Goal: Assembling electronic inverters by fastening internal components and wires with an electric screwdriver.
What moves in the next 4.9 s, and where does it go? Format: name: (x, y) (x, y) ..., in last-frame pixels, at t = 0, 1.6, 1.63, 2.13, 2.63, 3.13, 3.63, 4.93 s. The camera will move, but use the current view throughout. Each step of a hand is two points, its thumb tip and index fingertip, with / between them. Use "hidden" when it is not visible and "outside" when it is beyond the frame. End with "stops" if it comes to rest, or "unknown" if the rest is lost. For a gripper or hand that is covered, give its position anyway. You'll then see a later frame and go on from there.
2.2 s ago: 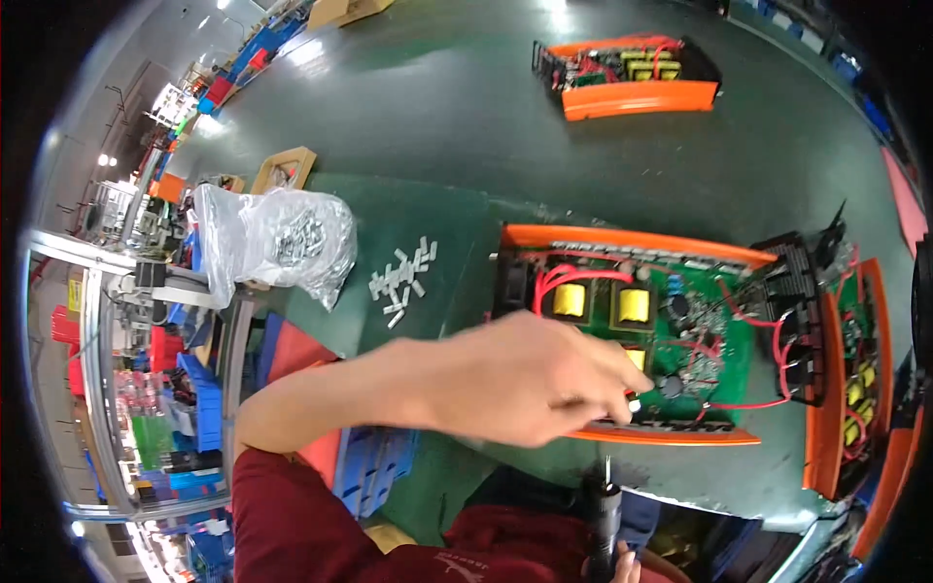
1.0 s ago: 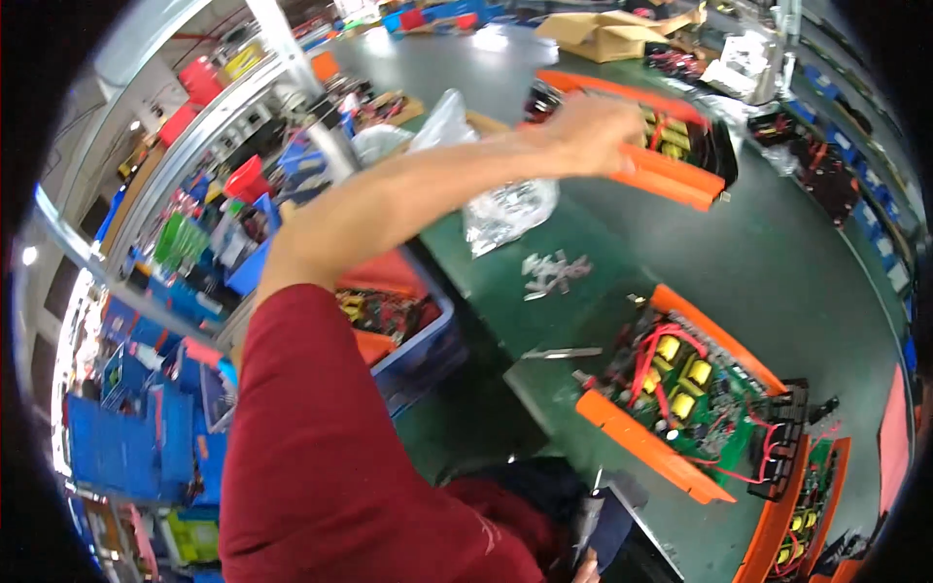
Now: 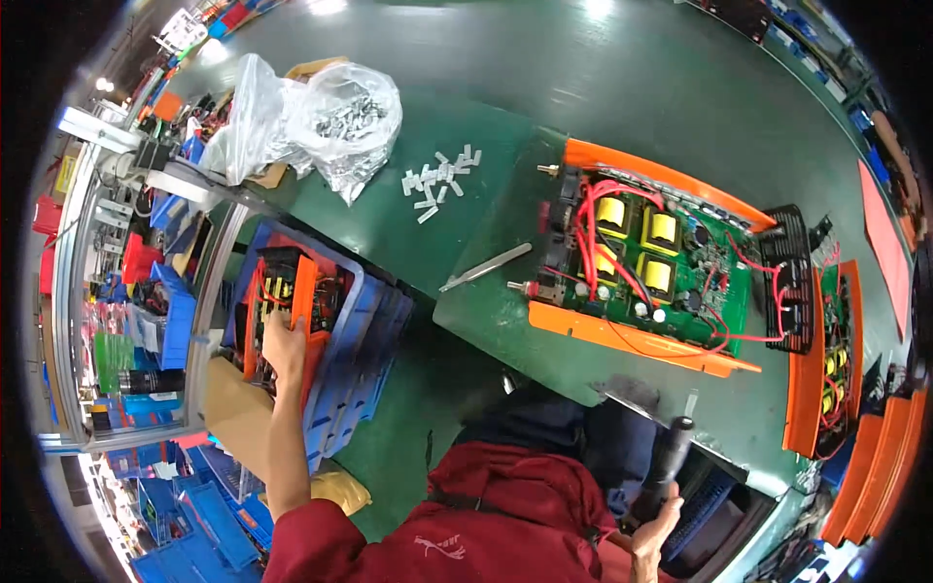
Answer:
open orange inverter with circuit board: (283, 313) (301, 298) stops
black electric screwdriver: (665, 466) (769, 409) (769, 409) (769, 409) (769, 409) (769, 409) (769, 409) (553, 437)
metal tweezers: (487, 267) (457, 267) (459, 263) (457, 278) (500, 297) (560, 324) (505, 309) (564, 303)
small metal clamp plate: hidden hidden hidden hidden hidden (619, 373) (574, 325) (585, 306)
left hand: (295, 319)/(284, 319) (456, 280)/(454, 262) (446, 276)/(444, 257) (434, 263)/(444, 262) (397, 263)/(409, 256) (555, 329)/(558, 302) (500, 307)/(501, 301) (555, 308)/(566, 296)
right hand: (678, 497)/(651, 478) (465, 179)/(472, 174) (460, 178)/(466, 170) (449, 180)/(450, 174) (465, 291)/(464, 266) (631, 381)/(625, 362) (654, 382)/(655, 356) (540, 477)/(565, 456)

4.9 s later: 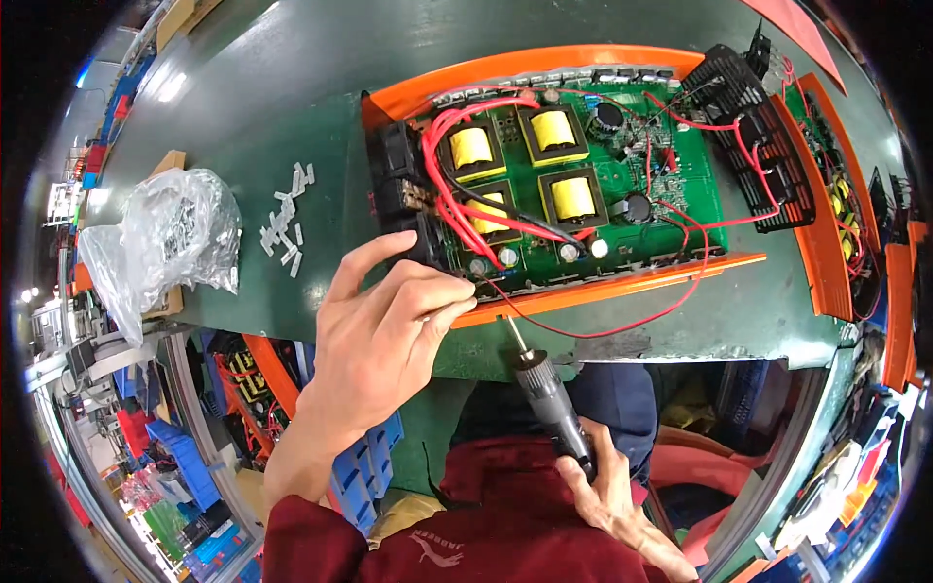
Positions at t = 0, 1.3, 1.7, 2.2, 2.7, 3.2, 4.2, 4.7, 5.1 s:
open orange inverter with circuit board: (561, 182) (552, 169) (548, 168) (548, 169) (550, 174) (539, 174) (564, 181) (570, 175) (570, 175)
black electric screwdriver: (554, 408) (541, 439) (538, 439) (541, 441) (545, 443) (533, 437) (567, 445) (787, 342) (800, 305)
metal tweezers: (464, 296) hidden hidden hidden hidden (321, 312) (358, 287) hidden hidden
left hand: (459, 303)/(456, 291) (466, 319)/(472, 298) (463, 319)/(471, 294) (464, 323)/(467, 300) (464, 331)/(468, 307) (434, 352)/(447, 316) (448, 342)/(460, 313) (297, 251)/(284, 237) (271, 267)/(267, 253)
right hand: (556, 462)/(575, 424) (584, 464)/(539, 457) (588, 461)/(536, 466) (592, 460)/(533, 464) (591, 459)/(533, 456) (540, 488)/(526, 458) (612, 459)/(555, 463) (765, 384)/(788, 361) (796, 332)/(814, 306)

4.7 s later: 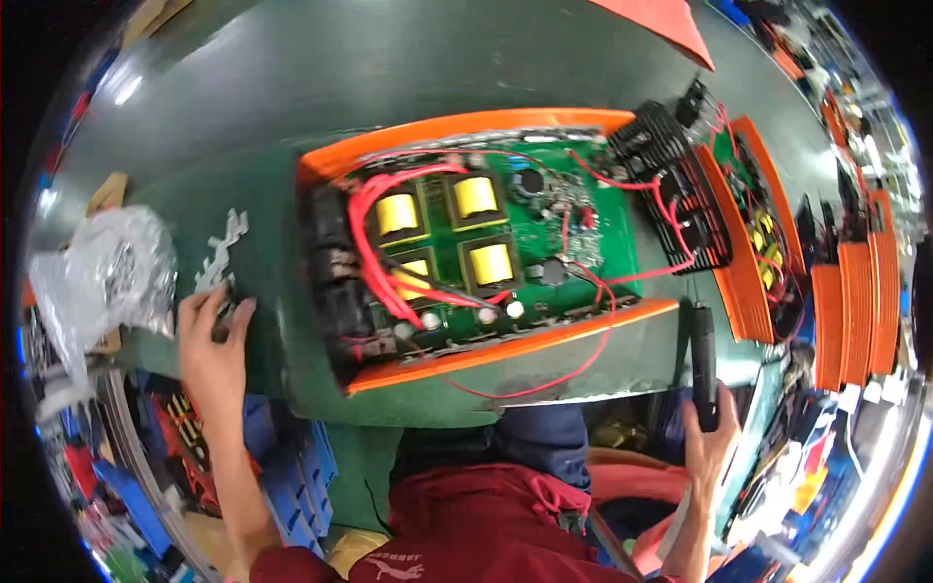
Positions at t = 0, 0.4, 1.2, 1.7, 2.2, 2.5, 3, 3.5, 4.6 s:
black electric screwdriver: (703, 364) (712, 332) (704, 329) (704, 329) (704, 329) (704, 329) (704, 329) (679, 354) (500, 455)
metal tweezers: hidden hidden (220, 314) (394, 459) (408, 438) (417, 424) (432, 412) (392, 372) (385, 386)
small metal clamp plate: hidden hidden (235, 282) (418, 419) (530, 395) (518, 399) (522, 410) (434, 350) (437, 339)
left hand: (224, 306)/(211, 291) (199, 320)/(195, 306) (228, 301)/(215, 286) (386, 434)/(370, 423) (419, 441)/(433, 431) (433, 421)/(433, 411) (442, 424)/(429, 402) (394, 375)/(389, 369) (402, 371)/(404, 355)
right hand: (684, 405)/(706, 381) (710, 357)/(728, 332) (570, 423)/(569, 410) (445, 448)/(443, 423) (515, 411)/(520, 390) (529, 400)/(526, 379) (558, 396)/(555, 380) (669, 392)/(689, 370) (525, 484)/(514, 469)

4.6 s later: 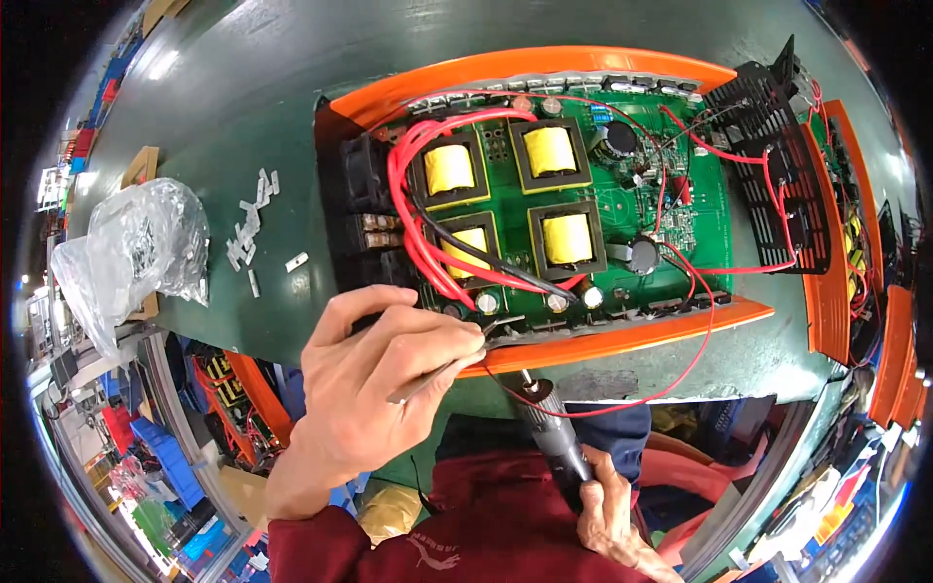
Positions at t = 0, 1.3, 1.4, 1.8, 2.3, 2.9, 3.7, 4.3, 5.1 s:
black electric screwdriver: (557, 442) (544, 457) (542, 457) (544, 462) (543, 463) (691, 455) (788, 349) (789, 330) (789, 330)
metal tweezers: (440, 372) (477, 420) (480, 423) (441, 364) (442, 376) (304, 457) (262, 322) (254, 277) (453, 508)
left hand: (463, 353)/(466, 338) (440, 448)/(428, 389) (477, 421)/(480, 361) (458, 368)/(484, 331) (462, 364)/(479, 339) (338, 359)/(319, 329) (269, 283)/(267, 271) (268, 254)/(254, 246) (466, 444)/(466, 440)
right hand: (578, 478)/(569, 458) (547, 501)/(528, 482) (549, 501)/(528, 478) (587, 487)/(528, 473) (580, 481)/(529, 471) (690, 478)/(663, 451) (779, 362)/(806, 336) (760, 363)/(768, 349) (543, 489)/(546, 458)

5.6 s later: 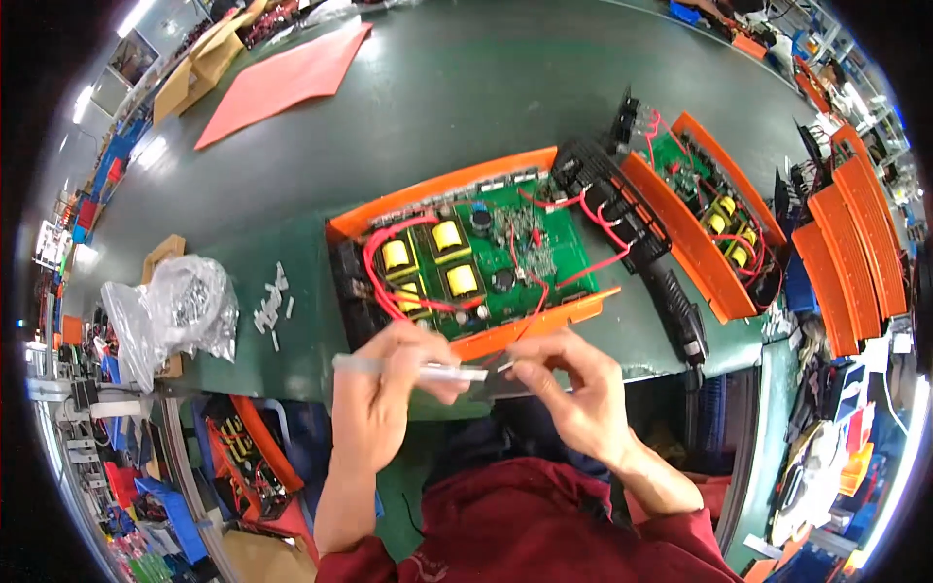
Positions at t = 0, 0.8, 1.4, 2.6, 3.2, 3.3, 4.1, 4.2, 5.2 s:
black electric screwdriver: (674, 309) (686, 309) (580, 442) (546, 452) (535, 459) (534, 456) (562, 449) (557, 445) (558, 459)
metal tweezers: (411, 369) (385, 338) (446, 346) (450, 350) (480, 383) (481, 383) (505, 376) stops
small metal clamp plate: (504, 367) (452, 325) (472, 321) hidden hidden hidden hidden hidden hidden
left hand: (411, 343)/(437, 363) (405, 341)/(399, 333) (459, 344)/(453, 325) (458, 344)/(456, 327) (452, 371)/(474, 333) (452, 373)/(475, 334) (480, 363)/(493, 327) stops
right hand: (517, 369)/(512, 350) (677, 323)/(697, 296) (562, 487)/(576, 456) (584, 453)/(517, 483) (575, 457)/(519, 482) (572, 459)/(521, 475) (560, 481)/(559, 473) (551, 484)/(557, 460) (550, 504)/(561, 470)

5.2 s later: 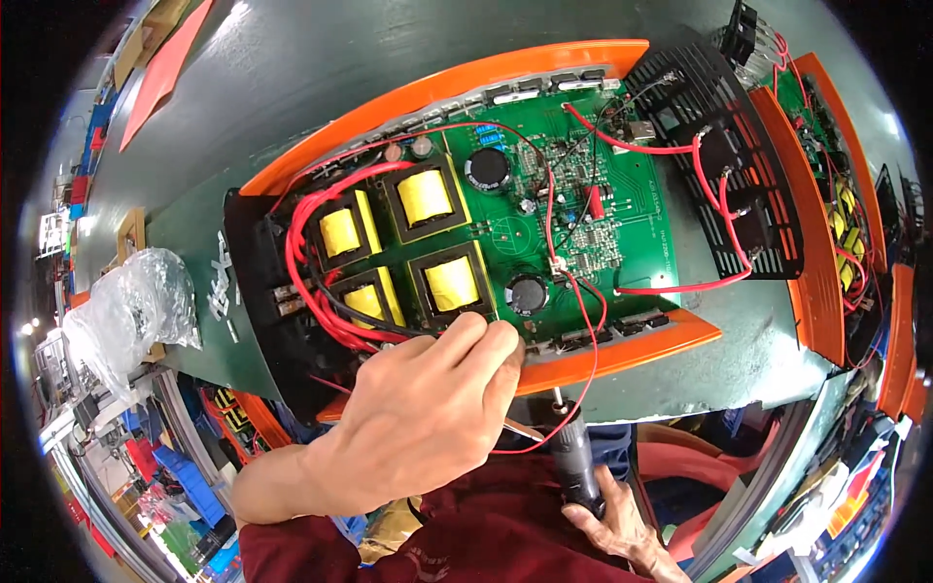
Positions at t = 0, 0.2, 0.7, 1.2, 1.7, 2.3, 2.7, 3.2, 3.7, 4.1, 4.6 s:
open orange inverter with circuit board: (469, 233) (479, 227) (479, 231) (470, 228) (437, 115) outside (203, 22) stops
open orange inverter with circuit board: (245, 426) (245, 426) (245, 426) (245, 426) (245, 426) (245, 426) (245, 426) (261, 409) (258, 402) (241, 437) (417, 301)
black electric screwdriver: (574, 459) (572, 453) (570, 455) (582, 471) (616, 447) (721, 375) (737, 371) (760, 365) (785, 358) stops
metal tweezers: (516, 427) (515, 424) (516, 428) (517, 418) (302, 256) hidden hidden hidden hidden hidden hidden
left hand: (479, 397)/(511, 345) (479, 396)/(512, 341) (476, 396)/(511, 342) (467, 401)/(503, 354) (308, 236)/(285, 224) (219, 50)/(209, 61) (177, 431)/(203, 428) (240, 443)/(238, 435) (243, 430)/(243, 432) (234, 498)/(251, 495) (301, 315)/(310, 294)
right hand: (556, 515)/(575, 471) (558, 504)/(573, 467) (585, 497)/(566, 468) (619, 485)/(562, 489) (643, 479)/(618, 450) (704, 422)/(737, 391) (778, 335)/(801, 323) (715, 344)/(723, 328) (713, 338)/(725, 327) (716, 325)/(728, 314) (703, 362)/(716, 351)

